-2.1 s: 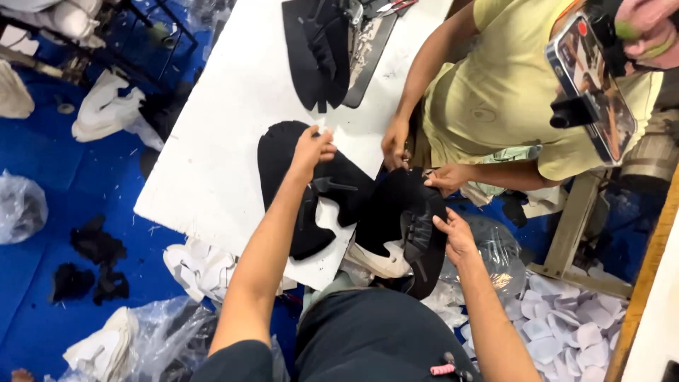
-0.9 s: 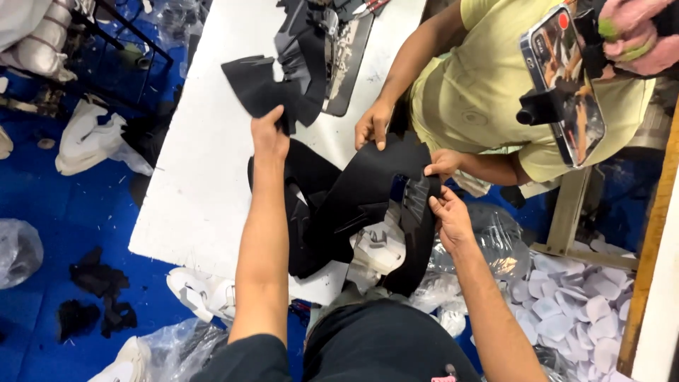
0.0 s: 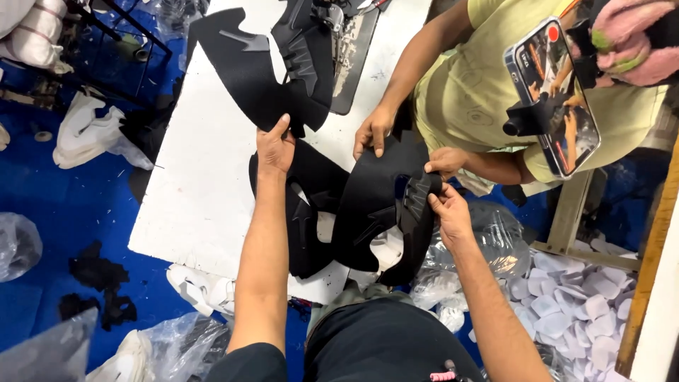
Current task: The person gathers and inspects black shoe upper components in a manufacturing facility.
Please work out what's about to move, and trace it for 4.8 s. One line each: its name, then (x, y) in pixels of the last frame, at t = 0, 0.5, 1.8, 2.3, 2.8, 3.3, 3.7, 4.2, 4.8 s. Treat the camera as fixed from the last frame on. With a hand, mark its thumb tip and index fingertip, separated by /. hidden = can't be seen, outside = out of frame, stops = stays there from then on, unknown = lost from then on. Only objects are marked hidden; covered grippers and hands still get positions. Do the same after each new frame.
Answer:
black shoe upper with grey overlay: (388, 204) (384, 201) (377, 236) (368, 204) (356, 213) (352, 216) (339, 217) (340, 218) (343, 221)
black shoe upper with grey overlay: (271, 66) (287, 82) (343, 189) stops
left hand: (287, 117)/(277, 101) (292, 124)/(289, 114) (347, 263)/(365, 234) (339, 232)/(323, 226) (356, 253)/(352, 241) (350, 254)/(345, 240) (342, 256)/(337, 247) (345, 259)/(343, 249) (348, 258)/(346, 249)
right hand: (428, 196)/(429, 186) (427, 196)/(427, 185) (449, 230)/(413, 216) (399, 251)/(392, 226) (384, 268)/(377, 245) (382, 258)/(376, 246) (373, 267)/(364, 258) (355, 253)/(353, 231) (356, 251)/(357, 233)

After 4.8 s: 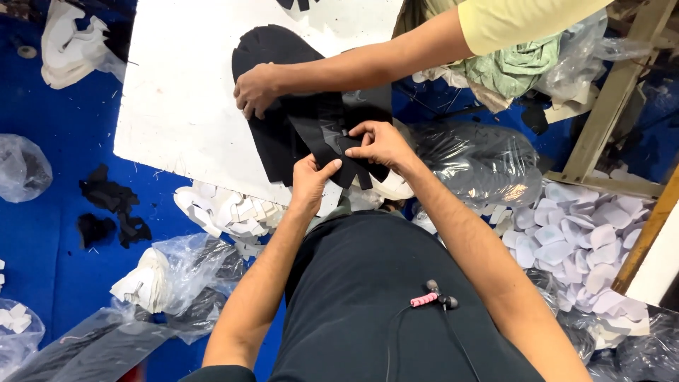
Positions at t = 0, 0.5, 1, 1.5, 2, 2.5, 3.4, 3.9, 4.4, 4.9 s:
black shoe upper with grey overlay: (335, 122) (337, 123) (339, 124) (342, 121) (341, 120) (338, 116) (337, 123) (334, 136) (338, 136) (80, 63)
left hand: (340, 162)/(338, 154) (337, 164)/(337, 155) (329, 157)/(330, 156) (333, 153)/(329, 154) (328, 157)/(325, 155) (325, 160)/(324, 153) (324, 164)/(323, 158) (317, 174)/(317, 172) (319, 173)/(318, 171) (100, 129)/(85, 120)
right hand: (349, 155)/(351, 138) (348, 158)/(351, 140) (380, 161)/(383, 146) (382, 158)/(381, 139) (381, 148)/(378, 138) (373, 154)/(375, 139) (372, 157)/(373, 142) (392, 174)/(393, 173) (438, 242)/(439, 238) (424, 202)/(419, 199)

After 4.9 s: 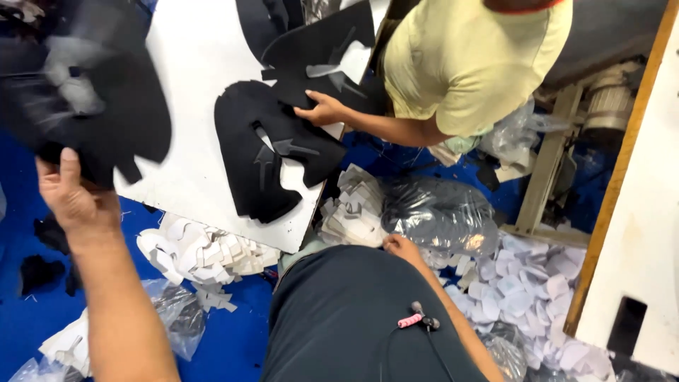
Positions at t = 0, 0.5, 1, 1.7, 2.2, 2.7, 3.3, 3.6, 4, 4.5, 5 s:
black shoe upper with grey overlay: (80, 90) (197, 176) (256, 164) (350, 196) stops
left hand: (84, 148)/(72, 138) (223, 212)/(216, 208) (255, 212)/(256, 195) (330, 218)/(333, 216) (327, 221)/(328, 214) (325, 218)/(329, 208) stops
right hand: (389, 242)/(385, 240) (395, 251)/(395, 247) (380, 213)/(363, 209) (382, 218)/(372, 217) (375, 231)/(374, 229) (376, 229)/(374, 224) (376, 229)/(377, 228) stops

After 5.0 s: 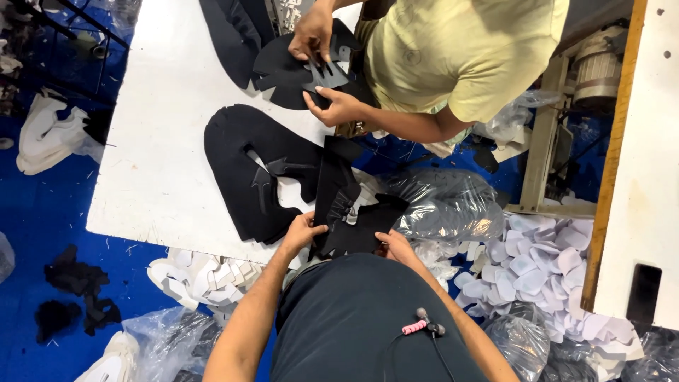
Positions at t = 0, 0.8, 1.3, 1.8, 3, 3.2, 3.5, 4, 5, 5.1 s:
black shoe upper with grey overlay: (350, 206) (336, 218) (335, 215) (333, 216) (335, 202) (337, 203) (335, 203) (335, 204) (337, 199) (338, 197)
right hand: (378, 231)/(381, 232) (301, 133)/(311, 92) (315, 128)/(317, 89) (319, 130)/(320, 89) (417, 276)/(415, 274) (409, 257)/(404, 249) (399, 213)/(395, 210) (339, 71)/(362, 63) (336, 85)/(343, 86) (336, 87)/(341, 87)

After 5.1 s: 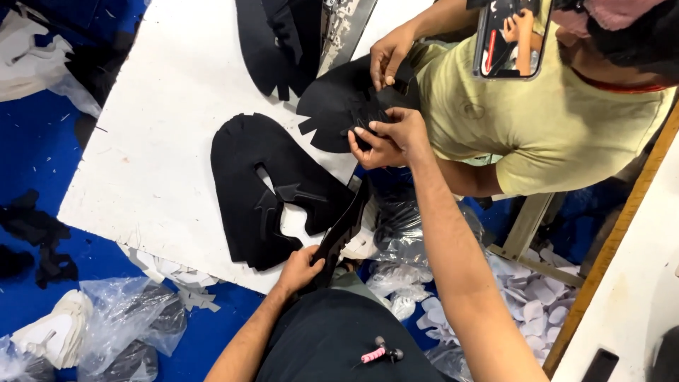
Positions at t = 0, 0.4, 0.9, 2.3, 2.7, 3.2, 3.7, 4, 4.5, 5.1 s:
black shoe upper with grey overlay: (343, 231) (343, 232) (343, 233) (334, 243) (328, 243) (364, 289) (391, 332) outside (409, 329) (398, 330)
left hand: (323, 261)/(323, 254) (323, 261)/(324, 254) (323, 261)/(324, 253) (321, 261)/(321, 249) (317, 257)/(313, 250) (358, 288)/(362, 279) (363, 334)/(375, 322) outside/(369, 377) (375, 339)/(381, 330) (375, 334)/(383, 326)
right hand: (372, 123)/(377, 124) (370, 116)/(376, 111) (370, 113)/(377, 108) (389, 300)/(389, 293) (385, 312)/(386, 305) (369, 325)/(368, 320) (402, 371)/(398, 359) outside outside outside

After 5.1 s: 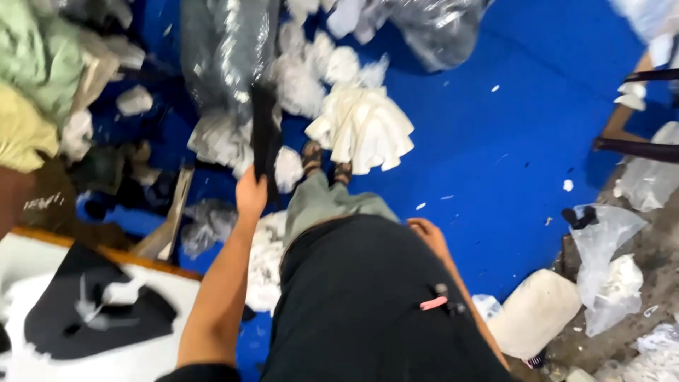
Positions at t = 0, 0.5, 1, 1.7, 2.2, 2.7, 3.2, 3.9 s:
black shoe upper with grey overlay: (264, 143) (248, 200) (325, 313) (398, 290) (329, 320) (235, 194) (212, 169) (331, 162)
left hand: (264, 175)/(258, 164) (253, 223)/(249, 215) (338, 333)/(329, 328) (379, 278)/(377, 276) (319, 294)/(322, 292) (257, 239)/(245, 232) (206, 258)/(185, 249) (252, 298)/(255, 294)
right hand: (412, 226)/(408, 222) (417, 184)/(415, 184) (256, 123)/(256, 122) (216, 302)/(244, 311) (213, 296)/(231, 293) (268, 183)/(272, 181) (245, 189)/(243, 178) (349, 164)/(355, 153)

